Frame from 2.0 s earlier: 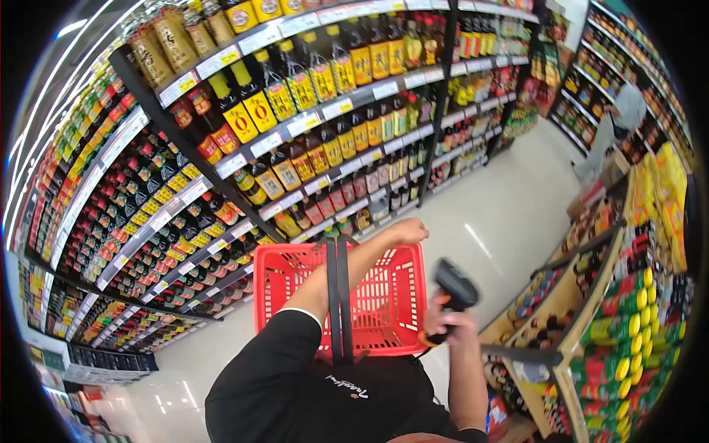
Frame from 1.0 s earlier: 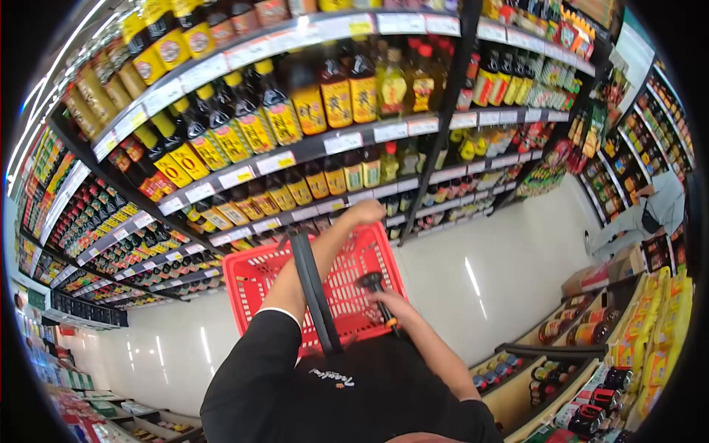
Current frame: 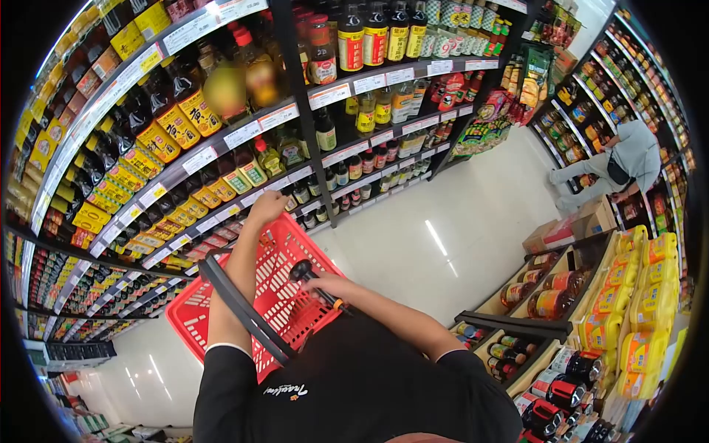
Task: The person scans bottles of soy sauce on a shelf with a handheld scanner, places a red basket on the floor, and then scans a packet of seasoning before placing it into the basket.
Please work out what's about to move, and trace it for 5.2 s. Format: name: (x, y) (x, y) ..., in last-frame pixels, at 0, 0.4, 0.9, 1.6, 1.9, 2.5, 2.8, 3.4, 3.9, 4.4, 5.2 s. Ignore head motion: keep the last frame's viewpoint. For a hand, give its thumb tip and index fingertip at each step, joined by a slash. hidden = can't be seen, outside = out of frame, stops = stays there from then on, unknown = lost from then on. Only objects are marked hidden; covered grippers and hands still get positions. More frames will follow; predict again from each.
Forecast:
red plastic shopping basket: (257, 297) (264, 298) (249, 365) (270, 434) (261, 432) (243, 421) (217, 427) (205, 437) (162, 416) (139, 409) (123, 418)
black and orange handheld barcode scanner: (312, 280) (327, 285) (283, 333) (269, 406) (246, 399) (221, 386) (189, 394) (180, 409) (141, 386) (120, 380) (105, 396)
left hand: (286, 199)/(281, 206) (311, 198)/(306, 202) (230, 269)/(231, 274) (205, 376)/(209, 379) (190, 385)/(195, 387) (175, 382)/(182, 384) (155, 390)/(162, 392) (157, 413)/(165, 416) (126, 390)/(130, 391) (111, 386)/(115, 389) (100, 399)/(105, 402)
right hand: (304, 286)/(306, 286) (319, 288)/(318, 288) (279, 341)/(283, 340) (267, 415)/(274, 411) (248, 408)/(256, 403) (224, 394)/(228, 389) (192, 400)/(196, 396) (181, 416)/(186, 412) (141, 391)/(146, 388) (121, 385)/(123, 382) (105, 400)/(109, 399)

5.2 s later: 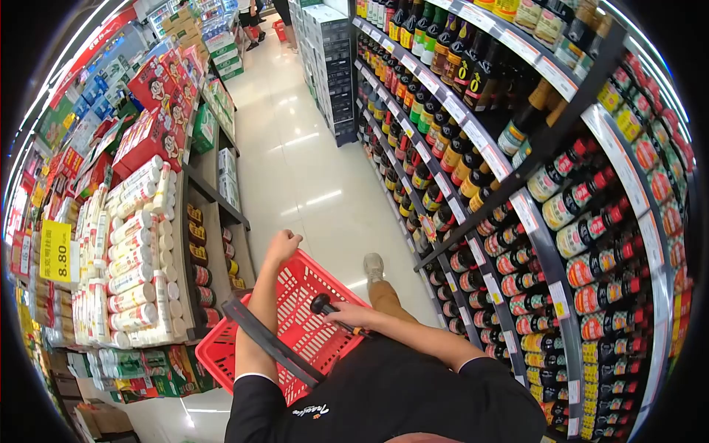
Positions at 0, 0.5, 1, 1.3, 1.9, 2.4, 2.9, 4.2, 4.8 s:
red plastic shopping basket: (284, 328) (273, 266) (270, 217) (258, 172) (259, 138) (264, 123) (269, 91) (286, 83) (304, 81)
black and orange handheld barcode scanner: (331, 311) (312, 234) (302, 197) (289, 159) (286, 134) (292, 113) (295, 88) (306, 83) (318, 92)
left hand: (300, 238)/(294, 243) (268, 184)/(265, 192) (271, 151)/(269, 157) (282, 117)/(277, 124) (298, 96)/(292, 102) (295, 79)/(290, 85) (305, 60)/(299, 66) (334, 65)/(334, 70) (363, 71)/(359, 76)
right hand: (324, 320)/(327, 320) (307, 241)/(309, 245) (297, 200)/(302, 206) (282, 162)/(288, 170) (276, 134)/(284, 142) (283, 112)/(289, 119) (289, 88)/(293, 93) (299, 80)/(303, 86) (312, 88)/(315, 94)

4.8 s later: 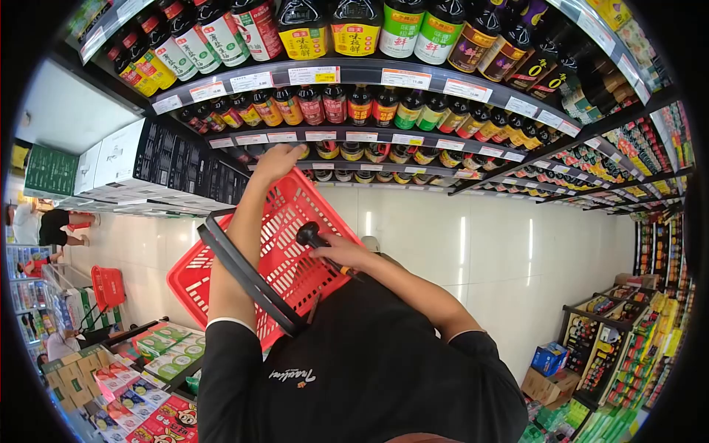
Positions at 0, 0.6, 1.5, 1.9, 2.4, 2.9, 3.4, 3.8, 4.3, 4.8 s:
red plastic shopping basket: (266, 257) (255, 214) (322, 219) (384, 247) (435, 254) (490, 224) (528, 220) (560, 234) (583, 239) (601, 230)
black and orange handheld barcode scanner: (319, 244) (311, 215) (379, 253) (436, 292) (465, 296) (513, 273) (545, 265) (574, 275) (593, 271) (609, 259)
left hand: (302, 147)/(293, 157) (312, 127)/(311, 131) (425, 171)/(418, 171) (486, 223)/(478, 219) (525, 254)/(515, 243) (554, 248)/(546, 237) (572, 251)/(564, 244) (594, 256)/(589, 252) (610, 249)/(606, 245) (622, 255)/(619, 251)
right hand: (311, 252)/(313, 248) (299, 223)/(302, 218) (368, 251)/(369, 252) (429, 294)/(424, 292) (461, 296)/(456, 294) (511, 271)/(505, 271) (545, 261)/(539, 262) (576, 272)/(570, 271) (594, 269)/(589, 267) (611, 256)/(606, 255)

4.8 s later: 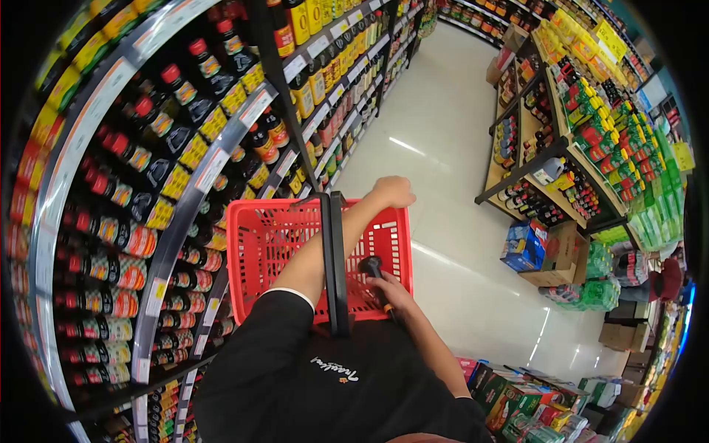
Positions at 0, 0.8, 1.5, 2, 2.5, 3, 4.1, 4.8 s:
red plastic shopping basket: (320, 266) (346, 191) (372, 229) (358, 318) (359, 359) (333, 314) (307, 339) (282, 377)
black and orange handheld barcode scanner: (376, 277) (402, 179) (406, 189) (386, 277) (371, 323) (351, 271) (309, 292) (289, 339)
left hand: (410, 198)/(400, 196) (399, 121)/(391, 125) (371, 136)/(360, 144) (328, 209)/(320, 219) (274, 308)/(278, 318) (261, 233)/(260, 246) (224, 285)/(228, 296) (213, 322)/(216, 327)
right hand: (369, 280)/(367, 276) (397, 181)/(397, 183) (415, 194)/(405, 197) (391, 284)/(376, 275) (374, 333)/(364, 328) (356, 278)/(351, 276) (310, 299)/(306, 300) (291, 346)/(287, 343)

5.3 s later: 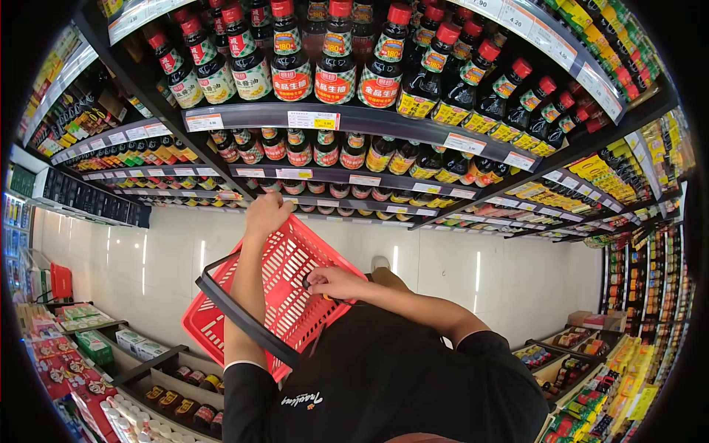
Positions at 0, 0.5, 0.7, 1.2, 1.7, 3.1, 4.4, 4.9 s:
red plastic shopping basket: (274, 295) (272, 293) (271, 292) (268, 290) (277, 286) (391, 331) (397, 327) (395, 333)
black and orange handheld barcode scanner: (316, 285) (316, 285) (314, 284) (311, 280) (319, 279) (419, 311) (422, 308) (420, 314)
left hand: (286, 203)/(279, 205) (296, 202)/(286, 201) (295, 201)/(285, 200) (293, 196)/(280, 200) (298, 193)/(289, 197) (388, 244)/(379, 248) (395, 239)/(385, 243) (386, 249)/(378, 253)
right hand: (311, 291)/(311, 285) (312, 290)/(310, 283) (311, 288)/(309, 282) (306, 286)/(306, 279) (312, 285)/(313, 277) (417, 318)/(411, 313) (422, 316)/(414, 309) (419, 321)/(411, 314)

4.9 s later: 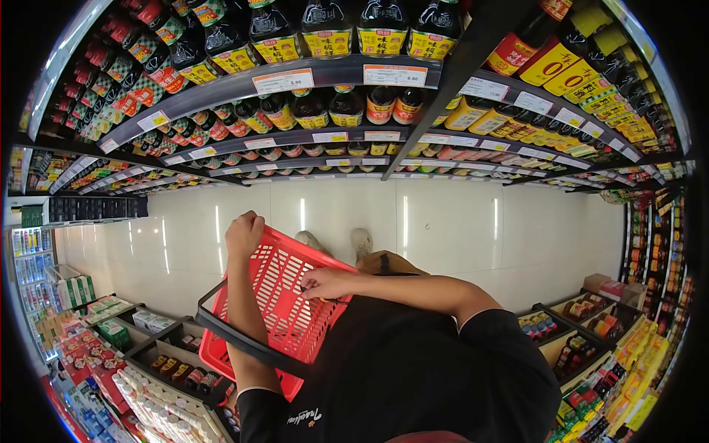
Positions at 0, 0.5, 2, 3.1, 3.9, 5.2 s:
red plastic shopping basket: (275, 308) (276, 305) (269, 303) (203, 272) (181, 276) (229, 258)
black and orange handheld barcode scanner: (312, 288) (313, 286) (305, 282) (240, 256) (207, 263) (271, 250)
left hand: (257, 217)/(257, 222) (263, 213)/(262, 217) (252, 211)/(251, 215) (197, 176)/(198, 178) (169, 192)/(172, 194) (240, 160)/(240, 165)
right hand: (305, 297)/(305, 287) (307, 295)/(308, 286) (300, 294)/(302, 285) (233, 263)/(238, 255) (197, 271)/(207, 266) (263, 255)/(267, 249)

